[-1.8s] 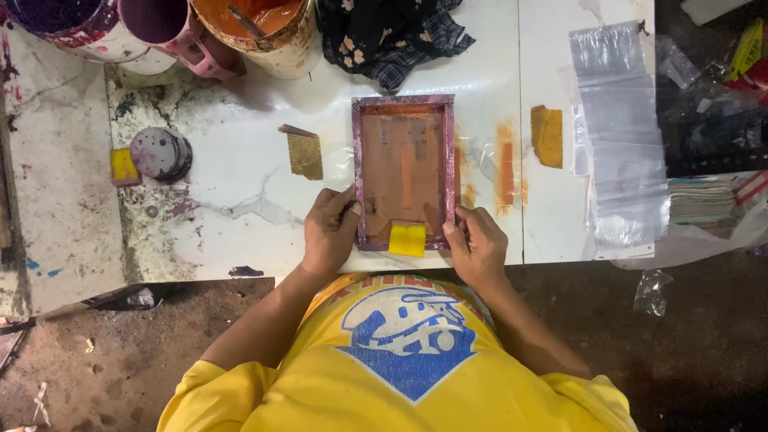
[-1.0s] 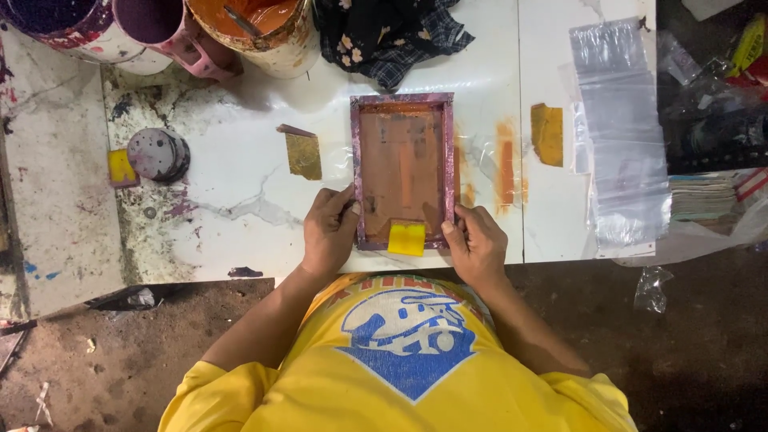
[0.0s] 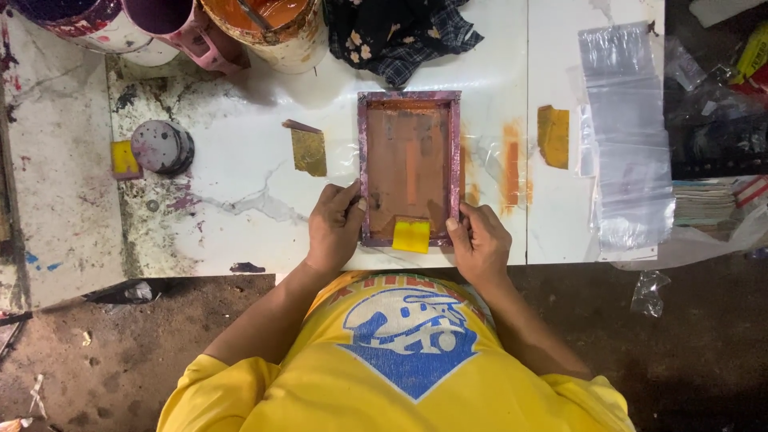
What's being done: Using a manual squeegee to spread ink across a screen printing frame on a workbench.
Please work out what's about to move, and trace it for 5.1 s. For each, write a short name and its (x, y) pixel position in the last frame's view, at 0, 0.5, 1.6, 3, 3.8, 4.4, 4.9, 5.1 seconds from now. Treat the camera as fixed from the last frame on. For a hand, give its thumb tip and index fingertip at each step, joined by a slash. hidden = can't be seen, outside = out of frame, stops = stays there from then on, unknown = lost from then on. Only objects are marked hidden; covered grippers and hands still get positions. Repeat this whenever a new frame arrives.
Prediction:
yellow squeegee: (412, 235) (412, 235) (412, 235) (427, 160) (412, 124) (419, 112) (405, 179) (399, 223)
left hand: (360, 205)/(358, 184) (360, 204)/(358, 182) (323, 221)/(321, 208) (390, 243)/(369, 177) (386, 244)/(367, 179) (383, 245)/(367, 182) (385, 243)/(367, 180) (390, 239)/(369, 181)
right hand: (451, 218)/(457, 208) (448, 219)/(458, 208) (470, 221)/(469, 209) (429, 162)/(433, 154) (414, 135)/(422, 130) (429, 123)/(435, 122) (415, 183)/(418, 184) (408, 219)/(414, 224)

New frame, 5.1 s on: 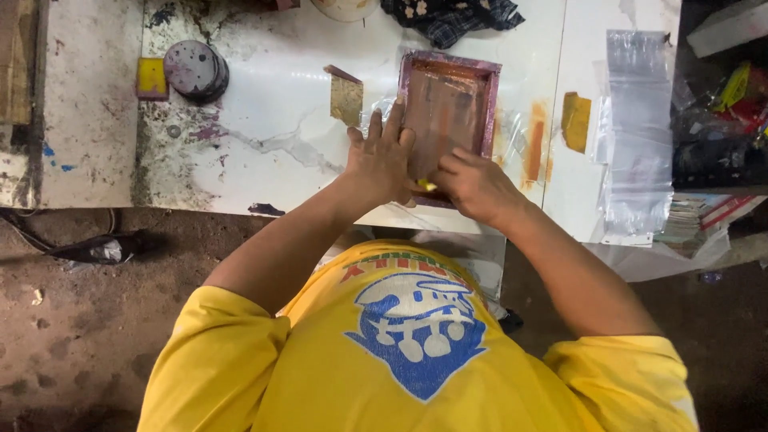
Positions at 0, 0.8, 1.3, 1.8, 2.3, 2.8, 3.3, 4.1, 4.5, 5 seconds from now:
yellow squeegee: (427, 185) (456, 130) (453, 95) (455, 81) (459, 91) (451, 182) (426, 172) (443, 94) (457, 80) (442, 110)
right hand: (438, 180)/(441, 188) (465, 130)/(475, 132) (454, 107)/(467, 106) (462, 94)/(468, 97) (469, 94)/(477, 103) (457, 193)/(466, 195) (429, 177)/(431, 175) (450, 103)/(457, 99) (467, 85)/(472, 84) (450, 115)/(452, 117)

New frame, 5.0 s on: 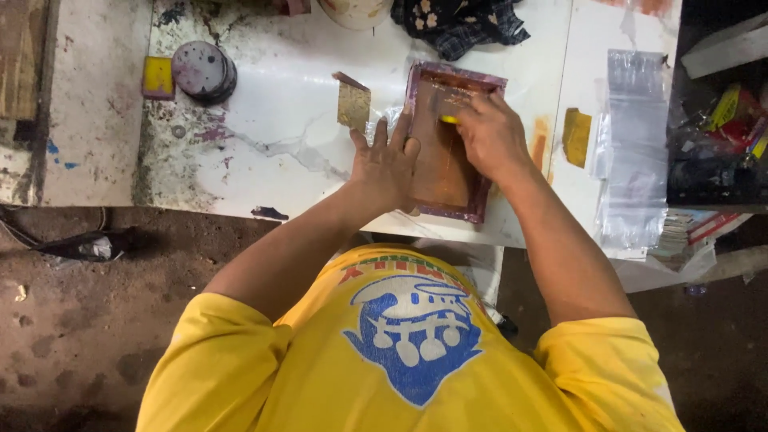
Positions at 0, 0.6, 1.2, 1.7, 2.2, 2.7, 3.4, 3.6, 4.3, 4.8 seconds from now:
yellow squeegee: (449, 119) (470, 120) (446, 130) (464, 150) (452, 121) (443, 107) (458, 144) (466, 117) (463, 88) (442, 182)
right hand: (457, 124)/(459, 126) (474, 126)/(477, 123) (449, 138)/(454, 141) (472, 150)/(472, 148) (456, 129)/(463, 124) (452, 107)/(442, 110) (464, 150)/(468, 145) (466, 126)/(473, 122) (472, 95)/(478, 106) (452, 195)/(457, 194)

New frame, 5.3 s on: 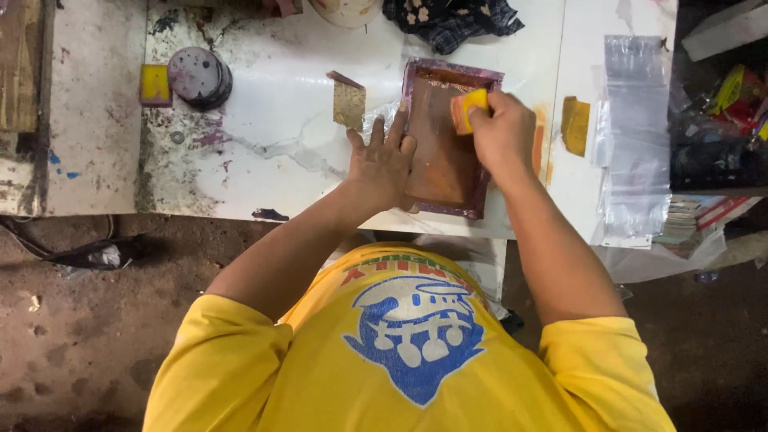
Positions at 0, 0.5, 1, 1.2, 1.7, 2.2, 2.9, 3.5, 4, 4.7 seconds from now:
yellow squeegee: (470, 109) (463, 89) (455, 86) (452, 90) (442, 146) (455, 148) (466, 94) (449, 78) (444, 95) (447, 172)
right hand: (478, 112)/(478, 109) (460, 95)/(473, 102) (475, 85)/(473, 99) (470, 95)/(468, 102) (450, 158)/(454, 159) (458, 156)/(463, 150) (463, 106)/(468, 103) (470, 79)/(465, 91) (457, 96)/(452, 95) (454, 176)/(455, 179)

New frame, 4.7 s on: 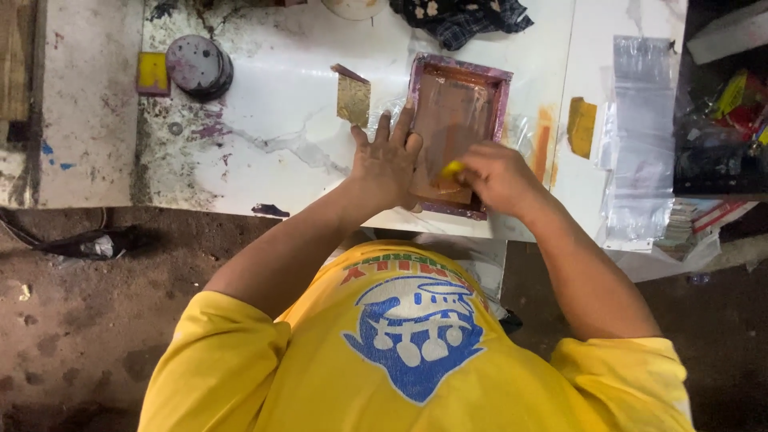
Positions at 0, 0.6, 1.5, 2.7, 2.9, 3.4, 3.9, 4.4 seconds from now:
yellow squeegee: (451, 172) (464, 96) (447, 124) (477, 95) (468, 96) (461, 78) (456, 81) (440, 168)
right hand: (458, 175)/(459, 179) (462, 102)/(466, 86) (453, 124)/(463, 132) (480, 96)/(485, 88) (465, 99)/(476, 92) (473, 81)/(478, 78) (466, 86)/(464, 84) (447, 176)/(449, 176)

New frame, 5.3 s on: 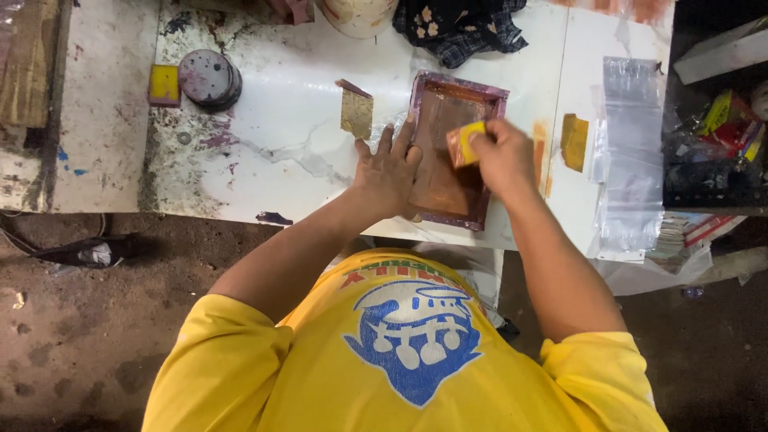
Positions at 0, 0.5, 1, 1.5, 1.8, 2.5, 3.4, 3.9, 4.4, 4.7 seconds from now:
yellow squeegee: (467, 143) (466, 105) (451, 93) (431, 150) (432, 199) (471, 114) (462, 100) (445, 171) (451, 180) (471, 119)
right hand: (470, 140)/(472, 137) (461, 110)/(472, 109) (465, 98)/(465, 96) (435, 156)/(443, 160) (441, 206)/(449, 208) (462, 122)/(471, 104) (475, 102)/(472, 108) (453, 184)/(455, 183) (448, 182)/(452, 175) (472, 119)/(473, 124)

